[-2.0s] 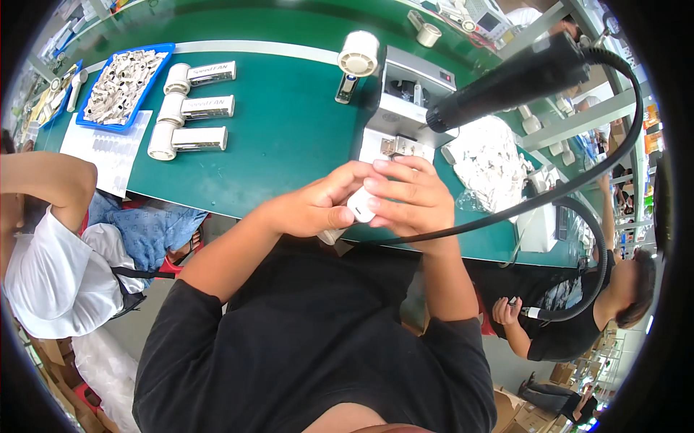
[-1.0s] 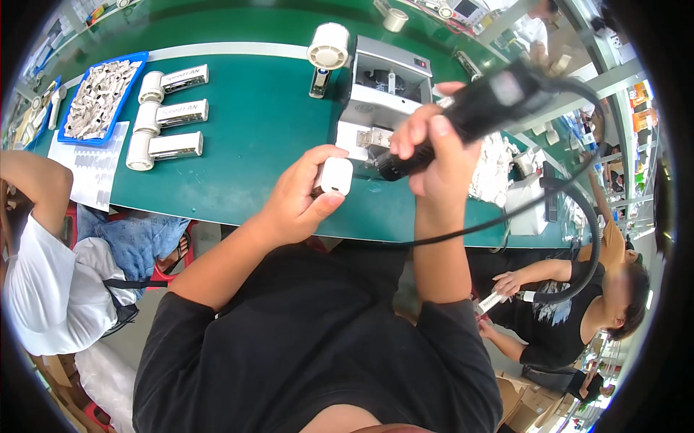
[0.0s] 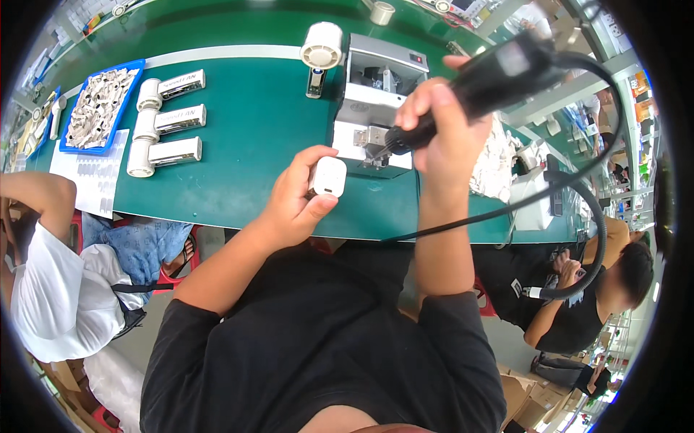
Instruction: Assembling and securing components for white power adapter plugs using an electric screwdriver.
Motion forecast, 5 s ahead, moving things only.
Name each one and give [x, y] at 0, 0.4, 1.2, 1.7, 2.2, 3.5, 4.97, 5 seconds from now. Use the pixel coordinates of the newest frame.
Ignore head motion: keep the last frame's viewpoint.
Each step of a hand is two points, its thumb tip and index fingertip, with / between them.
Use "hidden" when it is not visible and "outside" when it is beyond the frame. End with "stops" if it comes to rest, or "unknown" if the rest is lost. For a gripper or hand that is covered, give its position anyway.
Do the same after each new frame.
black electric screwdriver: [472, 92] [472, 104] [452, 103] [498, 116] [486, 112] [543, 123] [447, 49] [447, 49]
white handheld fan body: [323, 182] [328, 183] [330, 186] [336, 185] [331, 187] hidden [168, 61] [168, 61]
white handheld fan body: hidden hidden hidden hidden hidden [313, 6] [328, 178] [326, 177]
white plastic end cap: [330, 176] [336, 179] [337, 179] [346, 181] [340, 183] hidden hidden hidden
left hand: [335, 201]/[330, 152] [341, 203]/[338, 156] [344, 201]/[338, 159] [352, 203]/[345, 163] [347, 208]/[341, 160] outside [340, 190]/[345, 153] [340, 188]/[345, 151]
right hand: [430, 88]/[447, 59] [426, 102]/[440, 72] [410, 104]/[425, 74] [505, 110]/[484, 44] [515, 123]/[484, 35] [510, 132]/[534, 102] [448, 153]/[451, 144] [447, 152]/[450, 143]

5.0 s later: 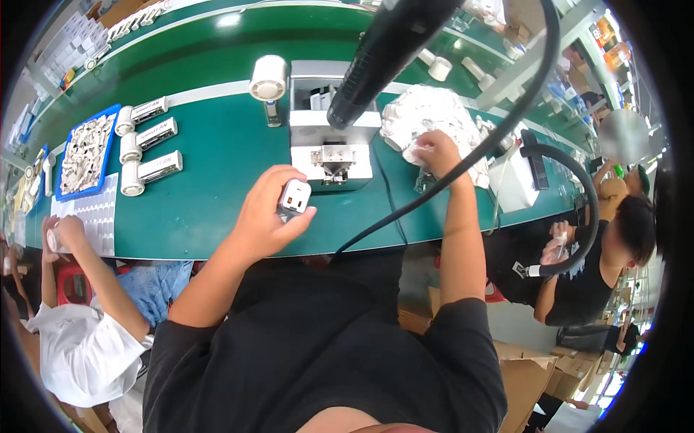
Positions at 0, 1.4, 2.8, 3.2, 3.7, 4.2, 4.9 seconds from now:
black electric screwdriver: [382, 54] [399, 104] [399, 107] [450, 120] [425, 110] [471, 111] [403, 51]
white handheld fan body: [292, 200] [295, 206] [302, 207] [314, 207] [315, 207] [161, 200] hidden
white plastic end cap: [414, 154] [298, 201] [307, 202] [321, 202] [323, 203] hidden hidden
left hand: [307, 208]/[304, 173] [308, 221]/[302, 179] [318, 222]/[307, 182] [332, 226]/[319, 184] [332, 229]/[320, 184] [189, 203]/[184, 177] [291, 45]/[302, 24]
right hand: [418, 153]/[420, 143] [353, 112]/[363, 88] [352, 123]/[360, 92] [466, 120]/[422, 40] [408, 132]/[375, 51] [461, 132]/[443, 60] [407, 164]/[408, 148]

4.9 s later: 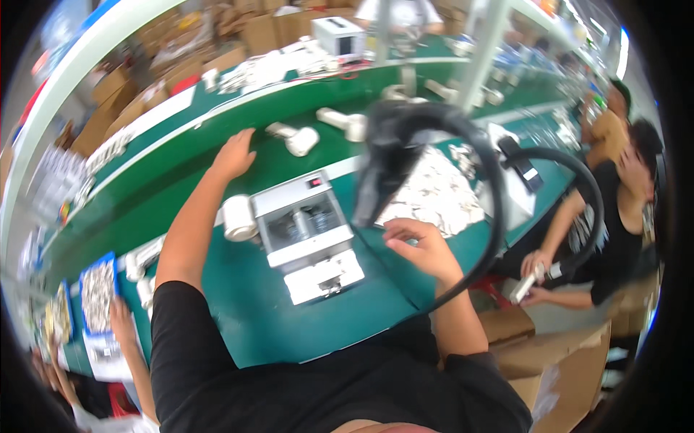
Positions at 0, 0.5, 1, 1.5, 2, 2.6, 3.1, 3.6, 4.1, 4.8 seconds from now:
black electric screwdriver: [385, 162] [385, 162] [385, 162] [385, 162] [385, 162] [380, 138] [397, 193] [463, 225] [394, 168] [385, 174]
white handheld fan body: [293, 137] [249, 167] [167, 232] [320, 358] [325, 363] [323, 336] [325, 336] [335, 332] [331, 335] [324, 338]
white plastic end cap: hidden hidden hidden [330, 323] [331, 354] [327, 331] [328, 332] [341, 329] [336, 330] [331, 331]
left hand: [251, 154]/[251, 129] [256, 155]/[264, 139] [146, 201]/[137, 173] [331, 361]/[332, 317] [327, 365]/[331, 321] [337, 346]/[320, 312] [341, 348]/[322, 314] [355, 344]/[334, 314] [351, 346]/[329, 316] [343, 346]/[322, 315]
right hand: [393, 243]/[389, 227] [410, 217]/[408, 210] [425, 205]/[426, 196] [340, 313]/[330, 318] [348, 361]/[339, 352] [309, 227]/[312, 182] [329, 283]/[326, 223] [379, 363]/[353, 261] [322, 260]/[322, 200] [319, 258]/[323, 208]

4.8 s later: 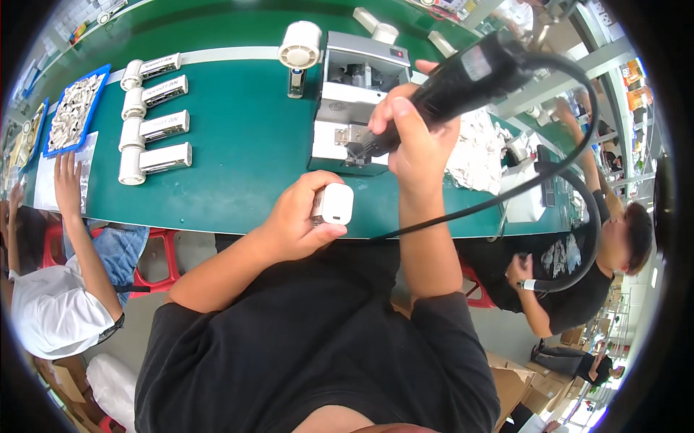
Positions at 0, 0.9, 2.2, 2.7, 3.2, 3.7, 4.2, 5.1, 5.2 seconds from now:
black electric screwdriver: [447, 95] [437, 97] [484, 148] [514, 165] [485, 142] [502, 89] [477, 53] stops
white handheld fan body: [329, 207] [324, 206] [333, 209] [299, 197] [126, 141] [148, 126] stops
white handheld fan body: [377, 27] [377, 27] [377, 27] [377, 27] [377, 27] [377, 27] [351, 12] [316, 196] [327, 207]
white plastic end cap: [337, 204] [334, 203] [351, 204] [329, 186] hidden hidden hidden hidden hidden
white plastic end cap: hidden hidden hidden hidden hidden hidden hidden [365, 174] [335, 196]
left hand: [343, 228]/[335, 182] [339, 229]/[332, 181] [358, 235]/[349, 181] [331, 226]/[326, 167] [180, 137]/[178, 110] [256, 25]/[261, 13] [297, 18]/[310, 8] [340, 211]/[327, 166] [351, 217]/[341, 169]
right hand: [395, 100]/[420, 63] [392, 100]/[411, 64] [493, 164]/[494, 61] [558, 194]/[544, 83] [494, 149]/[488, 73] [410, 147]/[425, 117] [470, 151]/[467, 145] [378, 167]/[369, 151] [357, 179]/[351, 165]

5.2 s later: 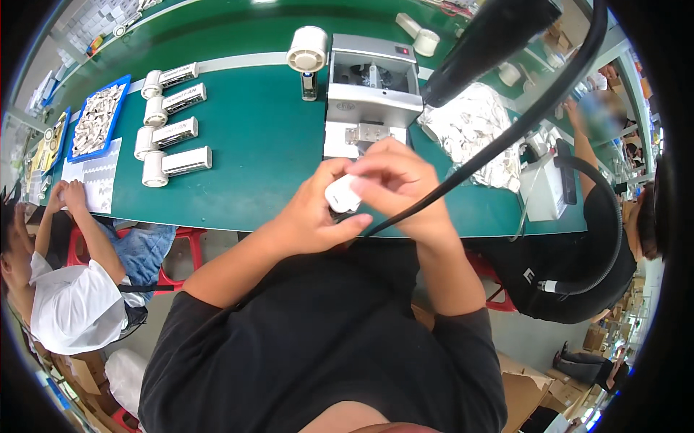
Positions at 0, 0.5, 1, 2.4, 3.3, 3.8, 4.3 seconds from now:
black electric screwdriver: [483, 45] [483, 45] [462, 65] [511, 167] [502, 163] [502, 171] [475, 88]
white handheld fan body: [339, 206] [340, 209] [320, 200] [345, 212] [341, 214] [339, 215] [308, 192]
white plastic end cap: [344, 194] [348, 203] [327, 193] [355, 208] [354, 211] [352, 212] [316, 189]
left hand: [362, 215]/[352, 168] [351, 221]/[360, 180] [326, 204]/[333, 166] [361, 233]/[360, 185] [361, 234]/[360, 191] [361, 238]/[361, 191] [326, 213]/[315, 162]
right hand: [365, 177]/[359, 163] [365, 187]/[367, 170] [420, 54]/[421, 31] [547, 190]/[510, 54] [525, 187]/[480, 45] [507, 214]/[452, 35] [419, 84]/[428, 50]

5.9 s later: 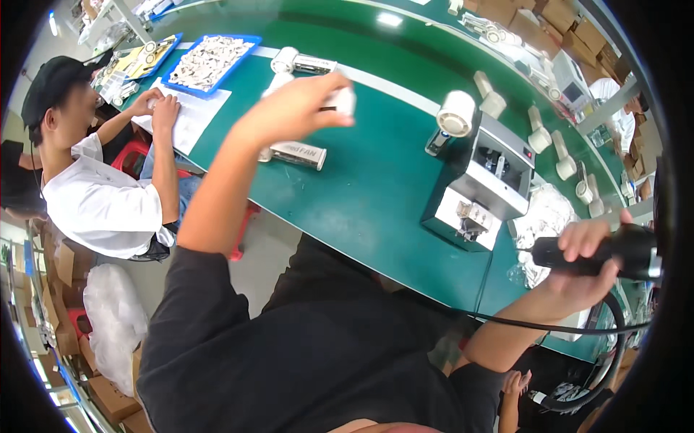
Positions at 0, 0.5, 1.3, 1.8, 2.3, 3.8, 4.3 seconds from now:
black electric screwdriver: [594, 253] [583, 238] [465, 97] [465, 97] [465, 97] [532, 195] [551, 202]
white handheld fan body: [314, 100] [296, 114] [296, 114] [296, 114] hidden hidden hidden
white handheld fan body: [489, 95] [489, 95] [451, 57] [440, 204] [447, 262] [431, 239] hidden
white plastic end cap: hidden hidden hidden hidden [482, 256] [434, 237] hidden
left hand: [354, 131]/[354, 96] [386, 95]/[394, 84] [431, 50]/[439, 31] [393, 173]/[384, 124] [443, 288]/[457, 233] [431, 257]/[443, 219] unknown
right hand: [619, 270]/[621, 203] [547, 243]/[577, 194] [523, 237]/[527, 237] [543, 226]/[548, 224] [487, 253]/[494, 245] [506, 201]/[526, 174] [522, 202]/[546, 171]

